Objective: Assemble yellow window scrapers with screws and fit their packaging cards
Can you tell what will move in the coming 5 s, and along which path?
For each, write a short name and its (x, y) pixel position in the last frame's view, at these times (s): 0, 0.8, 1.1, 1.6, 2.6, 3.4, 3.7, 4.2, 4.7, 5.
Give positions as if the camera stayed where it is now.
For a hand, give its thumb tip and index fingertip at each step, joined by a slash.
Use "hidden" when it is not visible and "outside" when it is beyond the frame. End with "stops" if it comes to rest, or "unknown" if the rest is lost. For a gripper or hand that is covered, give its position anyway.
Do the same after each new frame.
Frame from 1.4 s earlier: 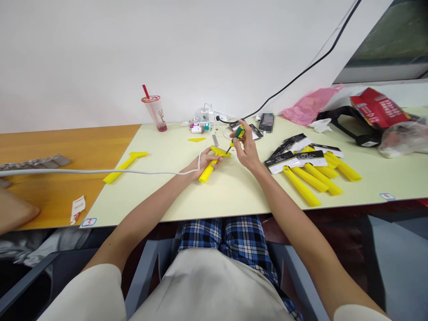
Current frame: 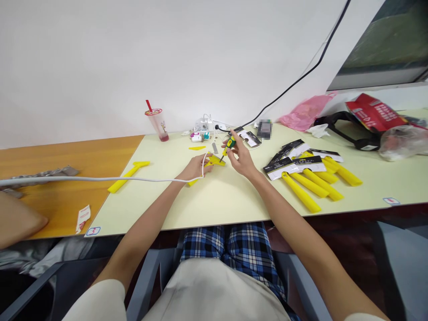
green and yellow screwdriver: (228, 146) (227, 144) (228, 142) (226, 143) (228, 140) (221, 142) stops
left hand: (215, 169)/(215, 157) (215, 167)/(217, 167) (217, 168)/(218, 168) (214, 169)/(219, 166) (214, 169)/(214, 167) (214, 170)/(212, 173) (214, 170)/(213, 174) (213, 171)/(215, 171) (213, 171)/(215, 170) (213, 169)/(215, 167)
right hand: (227, 149)/(229, 128) (225, 149)/(225, 128) (227, 146)/(229, 124) (225, 146)/(228, 125) (225, 139)/(232, 124) (216, 143)/(220, 127) (215, 142)/(219, 126) (214, 143)/(218, 127) (213, 144)/(217, 128) (213, 140)/(218, 125)

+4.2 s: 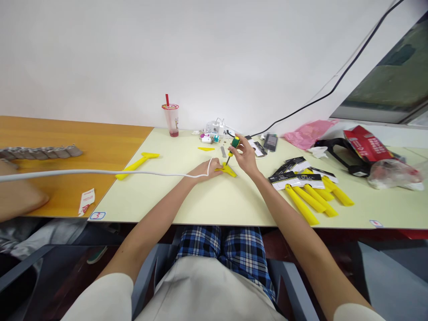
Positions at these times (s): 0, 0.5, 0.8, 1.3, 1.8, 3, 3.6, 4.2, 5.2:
yellow window scraper: (221, 169) (221, 169) (223, 167) (223, 164) (219, 164) (201, 187) (201, 189) (203, 191) (204, 194)
green and yellow screwdriver: (233, 146) (233, 147) (234, 144) (232, 141) (233, 140) (214, 162) (213, 164) (214, 167) (215, 171)
left hand: (222, 173)/(223, 173) (221, 173)/(223, 172) (222, 171)/(223, 169) (220, 165)/(221, 166) (216, 165)/(219, 165) (198, 188)/(205, 186) (199, 189)/(205, 188) (199, 190)/(206, 191) (203, 194)/(207, 191)
right hand: (230, 146)/(234, 132) (229, 147)/(233, 132) (230, 143)/(235, 130) (226, 140)/(231, 129) (226, 141)/(231, 128) (210, 164)/(211, 146) (208, 166)/(210, 149) (210, 172)/(210, 153) (210, 180)/(211, 159)

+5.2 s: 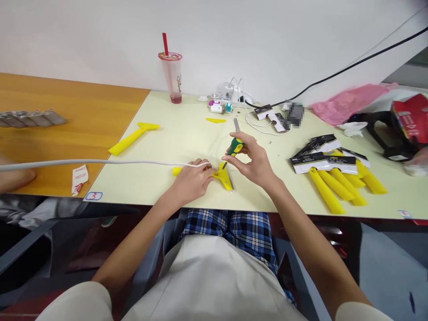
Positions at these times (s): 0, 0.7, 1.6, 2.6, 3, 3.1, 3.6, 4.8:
green and yellow screwdriver: (233, 150) (247, 150) (254, 147) (247, 153) (242, 148) (242, 148) (240, 146) (243, 149)
right hand: (226, 161)/(228, 134) (242, 163)/(248, 136) (242, 157)/(258, 131) (236, 162)/(244, 139) (235, 159)/(237, 133) (236, 159)/(237, 133) (232, 158)/(234, 136) (234, 159)/(237, 141)

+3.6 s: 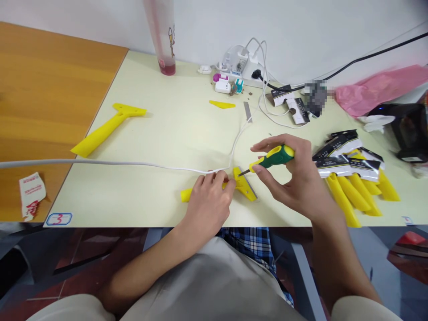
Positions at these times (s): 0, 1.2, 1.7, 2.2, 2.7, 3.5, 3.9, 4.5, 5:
green and yellow screwdriver: (269, 160) (271, 164) (282, 171) (280, 168) (277, 166) (276, 162) (277, 163) (281, 168) (276, 169)
right hand: (252, 172)/(261, 144) (255, 174)/(264, 151) (270, 182)/(279, 161) unknown

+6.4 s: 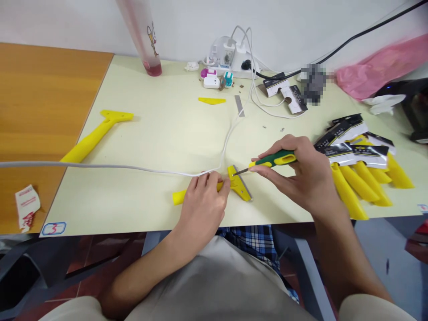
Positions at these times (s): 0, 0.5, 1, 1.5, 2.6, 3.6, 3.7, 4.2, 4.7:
yellow window scraper: (219, 186) (220, 187) (220, 186) (230, 190) (242, 142) (288, 129) (285, 128) (243, 153) (236, 154)
green and yellow screwdriver: (267, 161) (267, 160) (265, 161) (289, 162) (332, 122) (324, 139) (326, 137) (319, 103) (301, 114)
left hand: (212, 191)/(228, 181) (213, 190)/(227, 180) (216, 189)/(226, 179) (227, 192)/(235, 185) (255, 148)/(264, 121) (301, 136)/(306, 100) (299, 135)/(301, 110) (265, 135)/(247, 114) (255, 141)/(243, 122)
right hand: (253, 171)/(264, 155) (255, 170)/(256, 155) (253, 170)/(259, 156) (270, 168)/(285, 147) (314, 131)/(335, 113) (348, 139)/(324, 137) (349, 139)/(326, 137) (319, 93)/(321, 81) (305, 108)/(311, 75)

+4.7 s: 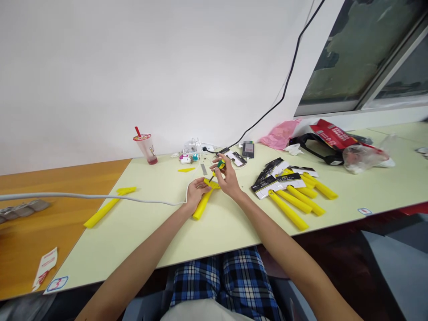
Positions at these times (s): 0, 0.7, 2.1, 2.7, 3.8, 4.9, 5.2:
green and yellow screwdriver: (218, 169) (217, 170) (215, 168) (213, 170) (224, 163) (222, 167) (223, 167)
left hand: (213, 188)/(205, 179) (210, 183)/(205, 179) (205, 180)/(200, 177) (205, 180)/(199, 177) (207, 185)/(203, 177) stops
right hand: (215, 167)/(216, 155) (212, 170)/(215, 157) (213, 171)/(214, 154) (210, 173)/(212, 157) (221, 166)/(231, 149) (216, 168)/(222, 153) (217, 166)/(224, 151)

